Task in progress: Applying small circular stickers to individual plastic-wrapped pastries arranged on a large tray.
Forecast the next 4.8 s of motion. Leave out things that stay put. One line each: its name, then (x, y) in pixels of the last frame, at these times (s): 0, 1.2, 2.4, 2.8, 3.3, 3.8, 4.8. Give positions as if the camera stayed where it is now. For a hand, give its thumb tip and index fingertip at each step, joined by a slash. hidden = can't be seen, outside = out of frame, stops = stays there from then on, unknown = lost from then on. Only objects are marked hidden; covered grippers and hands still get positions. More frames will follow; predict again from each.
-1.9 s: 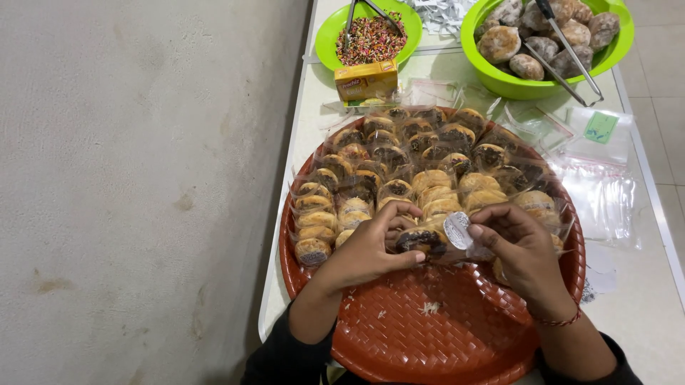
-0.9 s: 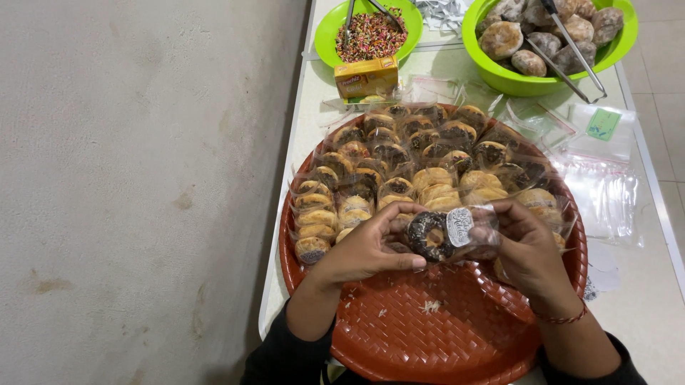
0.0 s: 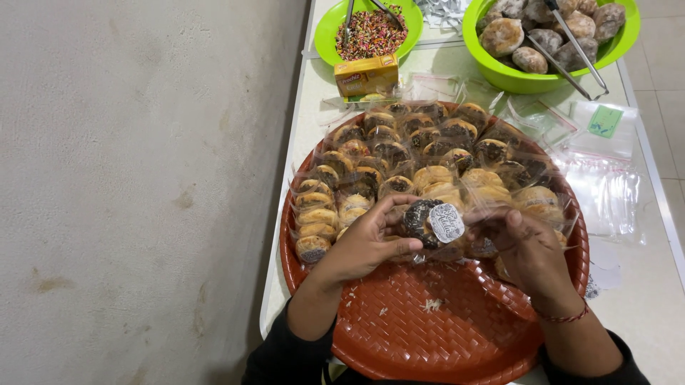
wrapped chocolate donut: (428, 222) (431, 228) (433, 229) (442, 234) (465, 220) (457, 218) (351, 191)
round printed sticker: (446, 222) (445, 228) (439, 235) (447, 244) (469, 226) (461, 224) hidden
left hand: (419, 245)/(420, 203) (423, 251)/(426, 209) (424, 252)/(427, 211) (431, 256)/(438, 220) (376, 227)/(348, 172) (357, 237)/(352, 167) (353, 250)/(360, 229)
right hand: (510, 215)/(478, 224) (500, 219)/(466, 225) (493, 222)/(459, 227) (458, 258)/(471, 189) (472, 237)/(495, 181) (460, 234)/(475, 192) (361, 189)/(359, 184)

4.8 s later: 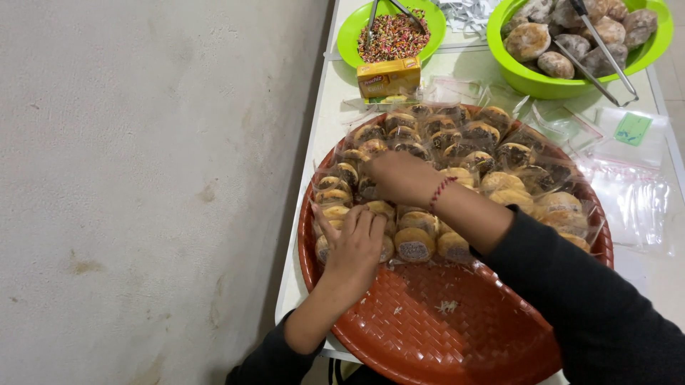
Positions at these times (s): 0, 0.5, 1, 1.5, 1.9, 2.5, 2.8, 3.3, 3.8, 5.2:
bunch of white printed stickers: (635, 267) (635, 267) (635, 267) (635, 267) (635, 267) (630, 272) (628, 273) (627, 274) (627, 274) (631, 290)
left hand: (372, 246)/(380, 225) (378, 215)/(377, 223) (375, 234)/(377, 212) (387, 269)/(388, 248) (393, 279)/(382, 271) (481, 314)/(475, 293) (474, 328)/(469, 313) (474, 337)/(465, 319) (474, 336)/(466, 316) (475, 338)/(472, 320)
right hand: (381, 187)/(379, 182) (381, 188)/(388, 189) (421, 193)/(414, 159) (590, 227)/(588, 198) (674, 256)/(677, 250) (602, 268)/(633, 277) (608, 270)/(632, 278) (606, 269)/(632, 277) (609, 264)/(634, 279) (594, 296)/(604, 260)

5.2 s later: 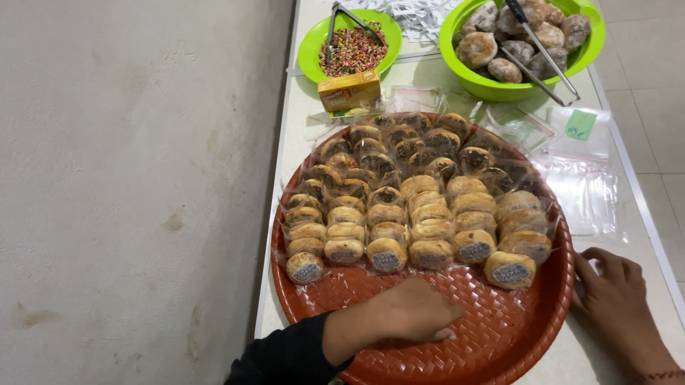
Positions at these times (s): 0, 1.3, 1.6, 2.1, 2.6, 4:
bunch of white printed stickers: (586, 276) (444, 323) stops
small bunch of printed stickers: (571, 294) (571, 294) (590, 299) (584, 304) (444, 300) (435, 309)
left hand: (451, 337)/(447, 319) (438, 314)/(439, 301) (431, 321)/(453, 311) (435, 293)/(441, 276) (421, 281)/(427, 275) (412, 249)/(419, 239)
right hand: (558, 283)/(565, 248) (544, 310)/(545, 282) (579, 313)/(606, 279) (582, 306)/(586, 296) (460, 321)/(451, 306) (436, 311)/(431, 303)

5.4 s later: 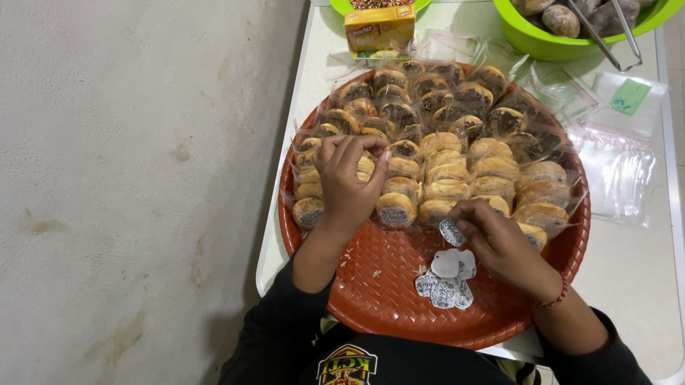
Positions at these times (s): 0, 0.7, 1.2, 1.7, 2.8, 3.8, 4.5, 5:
round printed sticker: (453, 231) (453, 235) (452, 233) (458, 227) hidden (476, 219) (461, 224) (454, 228)
wrapped chocolate donut: (405, 152) (405, 152) (410, 142) (407, 135) (451, 223) (430, 216) (434, 223) (436, 226)
left hand: (385, 152)/(385, 146) (403, 135)/(401, 133) (402, 127)/(406, 125) (391, 133)/(395, 130) (438, 232)/(431, 188) (425, 209)/(424, 169) (429, 214)/(427, 175) (431, 218)/(429, 175)
right hand: (464, 224)/(455, 215) (460, 229)/(449, 223) (460, 227)/(450, 221) (468, 223)/(450, 222) (480, 217)/(471, 218) (487, 213)/(483, 204) (481, 224)/(480, 214) (478, 226)/(476, 213)

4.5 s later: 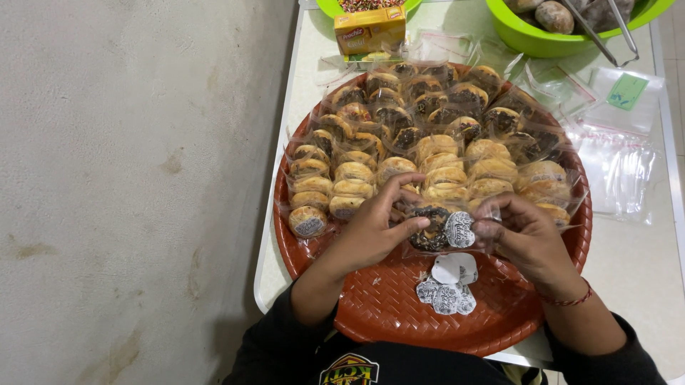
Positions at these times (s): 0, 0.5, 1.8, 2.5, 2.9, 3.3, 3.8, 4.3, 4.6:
round printed sticker: (460, 229) (452, 233) (442, 221) (437, 226) (443, 229) (458, 227) (492, 199) hidden hidden
wrapped chocolate donut: (432, 228) (434, 231) (434, 220) (435, 222) (441, 220) (454, 218) (488, 194) (464, 160) (405, 133)
left hand: (427, 222)/(423, 181) (428, 225)/(425, 181) (428, 218)/(414, 170) (429, 219)/(416, 172) (431, 225)/(423, 178) (425, 216)/(411, 174) (389, 224)/(417, 144) (361, 223)/(415, 168) (375, 225)/(413, 186)
right hand: (480, 229)/(479, 218) (477, 231)/(474, 217) (512, 214)/(470, 227) (505, 222)/(467, 233) (477, 248)/(491, 191) (469, 235)/(488, 192) (496, 209)/(540, 175) (473, 177)/(491, 145) (416, 142)/(411, 119)

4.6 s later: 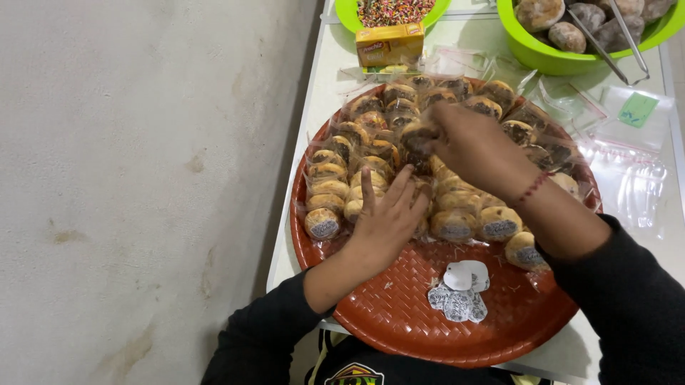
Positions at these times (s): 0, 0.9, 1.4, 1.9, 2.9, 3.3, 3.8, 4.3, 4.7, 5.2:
wrapped chocolate donut: (421, 139) (407, 159) (408, 157) (414, 158) stops
wrapped plain golden pastry: (455, 167) (455, 167) (455, 167) (455, 167) (455, 167) (455, 167) (455, 167) (457, 171) (460, 158) (522, 134)
left hand: (387, 227)/(426, 190) (398, 217)/(422, 190) (401, 213)/(417, 188) (377, 223)/(426, 176) (478, 216)/(464, 150) (466, 217)/(461, 190) (446, 219)/(465, 195) (445, 230)/(462, 218) (438, 232)/(464, 216) (433, 232)/(463, 216)
right hand: (430, 149)/(426, 127) (414, 160)/(401, 142) (419, 157)/(415, 152) (512, 159)/(515, 129) (511, 178)/(523, 133) (521, 180)/(517, 169) (505, 146)/(500, 124) (470, 151)/(474, 146) (482, 139)/(485, 137) (565, 133)/(579, 122)

